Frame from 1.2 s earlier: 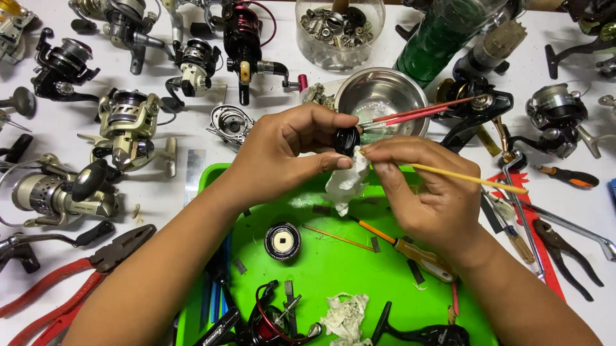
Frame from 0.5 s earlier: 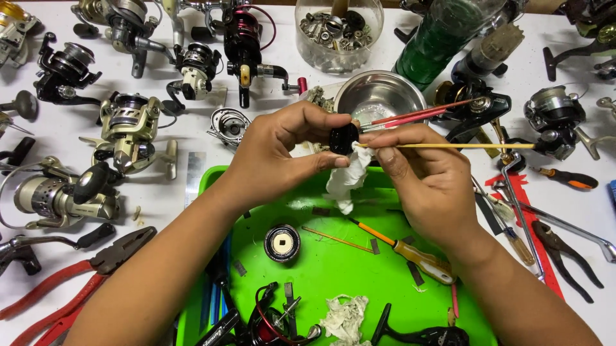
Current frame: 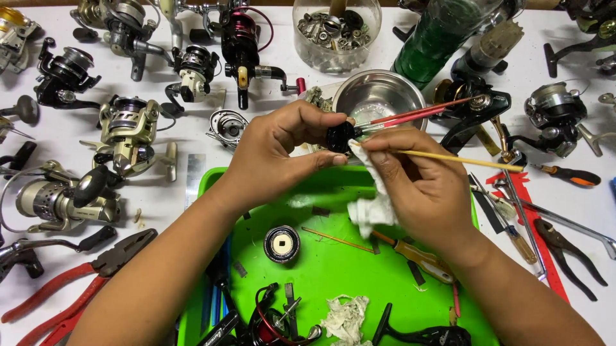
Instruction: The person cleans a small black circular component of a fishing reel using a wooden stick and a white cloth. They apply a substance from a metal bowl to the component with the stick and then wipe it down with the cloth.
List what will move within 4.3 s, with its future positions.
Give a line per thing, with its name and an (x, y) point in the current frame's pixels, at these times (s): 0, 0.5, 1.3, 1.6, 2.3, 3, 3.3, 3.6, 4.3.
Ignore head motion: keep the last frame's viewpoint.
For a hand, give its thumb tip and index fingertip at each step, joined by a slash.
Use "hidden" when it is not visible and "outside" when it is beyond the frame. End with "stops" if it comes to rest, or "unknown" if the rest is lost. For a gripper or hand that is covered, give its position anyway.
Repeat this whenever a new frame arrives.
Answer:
small black round reel knob: (341, 137) (342, 140) (342, 142) (341, 143) (343, 143) (344, 145) (345, 148) (344, 145) (347, 153)
long wooden stick: (441, 157) (448, 161) (438, 170) (449, 160) (449, 160) (442, 162) (438, 164) (439, 158) (451, 161)
white wiping cloth: (375, 197) (380, 183) (374, 179) (378, 179) (377, 180) (367, 184) (367, 185) (370, 187) (375, 178)
left hand: (341, 162)/(339, 124) (340, 161)/(347, 123) (339, 159)/(356, 124) (335, 159)/(354, 124) (329, 150)/(350, 123) (335, 163)/(338, 133) (338, 167)/(341, 137) (336, 164)/(338, 134) (341, 173)/(357, 134)
right hand: (376, 152)/(366, 145) (384, 148)/(375, 144) (372, 155)/(365, 154) (384, 148)/(376, 147) (381, 151)/(374, 149) (372, 159)/(366, 160) (371, 161)/(363, 162) (373, 159)/(363, 159) (384, 150)/(375, 145)

